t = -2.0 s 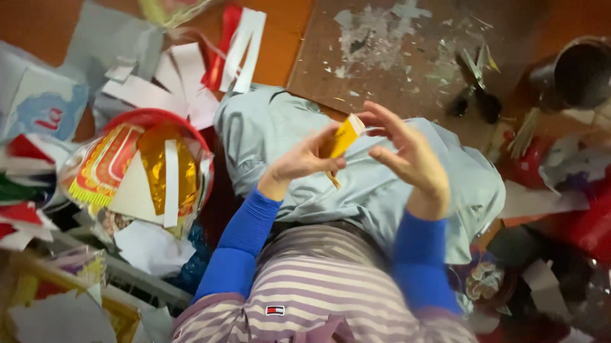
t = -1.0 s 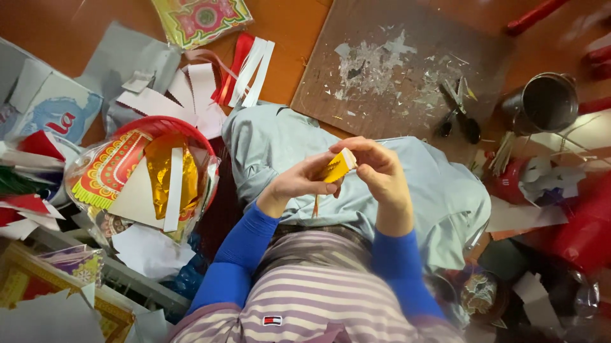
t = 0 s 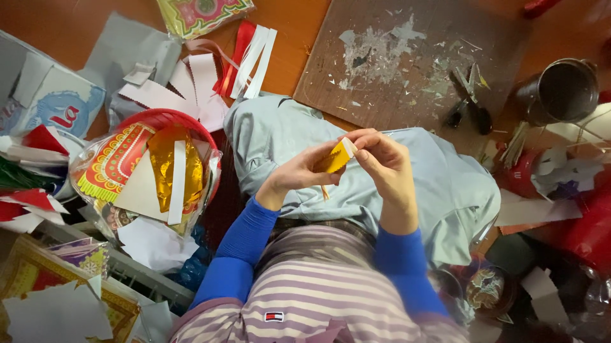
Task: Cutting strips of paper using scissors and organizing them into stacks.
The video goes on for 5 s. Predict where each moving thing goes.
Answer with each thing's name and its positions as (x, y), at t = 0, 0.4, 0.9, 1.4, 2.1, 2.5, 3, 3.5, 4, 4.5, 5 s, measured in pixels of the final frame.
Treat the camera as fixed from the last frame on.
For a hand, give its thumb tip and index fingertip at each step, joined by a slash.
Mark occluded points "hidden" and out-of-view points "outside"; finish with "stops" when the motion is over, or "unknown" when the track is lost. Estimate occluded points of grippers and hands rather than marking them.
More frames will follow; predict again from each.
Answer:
gold paper strip with cream back: (338, 157) (336, 156) (336, 155) (348, 139) (343, 144) (366, 142) (298, 27) (266, 34) (259, 42) stops
plastic packet of colorful printed paper: (204, 11) (204, 11) (204, 11) (204, 11) (204, 11) (204, 11) (204, 11) (204, 11) (204, 11) (204, 11) outside
left hand: (339, 180)/(351, 153) (336, 179)/(351, 148) (338, 177)/(352, 148) (354, 152)/(355, 120) (358, 152)/(361, 140) (338, 160)/(342, 158) (276, 68)/(274, 64) (254, 66)/(251, 66) (228, 49)/(222, 52) outside outside
right hand: (357, 151)/(354, 149) (357, 151)/(353, 150) (357, 148)/(355, 149) (366, 138)/(364, 140) (360, 141)/(363, 128) (406, 116)/(410, 117) (398, 113)/(409, 100) (377, 114)/(379, 106) (345, 126)/(350, 120) (360, 127)/(363, 130) (360, 130)/(361, 129)

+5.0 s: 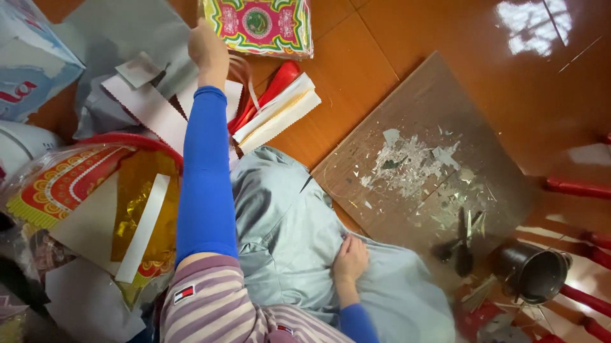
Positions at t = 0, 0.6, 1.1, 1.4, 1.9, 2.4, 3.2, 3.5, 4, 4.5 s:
plastic packet of colorful printed paper: (257, 19) (263, 19) outside (267, 17) (345, 88) (403, 225) (399, 243) (389, 232) (393, 232) (390, 226)
black-handled scissors: (466, 243) (466, 243) (466, 243) (466, 243) (466, 243) (466, 243) (466, 243) (472, 315) (484, 296) (484, 296)
left hand: (208, 27)/(209, 25) (216, 5)/(212, 6) (223, 26)/(223, 14) (220, 28)/(224, 18) (278, 122)/(278, 117) (330, 229)/(335, 223) (330, 202)/(329, 182) (335, 205)/(339, 192) (339, 215)/(343, 208) (343, 211)/(346, 204)
right hand: (347, 237)/(348, 234) (345, 239)/(345, 238) (348, 237)/(347, 239) (348, 240)/(348, 241) (350, 228)/(350, 226) (362, 233)/(366, 224) (423, 277)/(440, 269) (440, 295)/(460, 293) (346, 234)/(365, 215) (354, 238)/(363, 220)

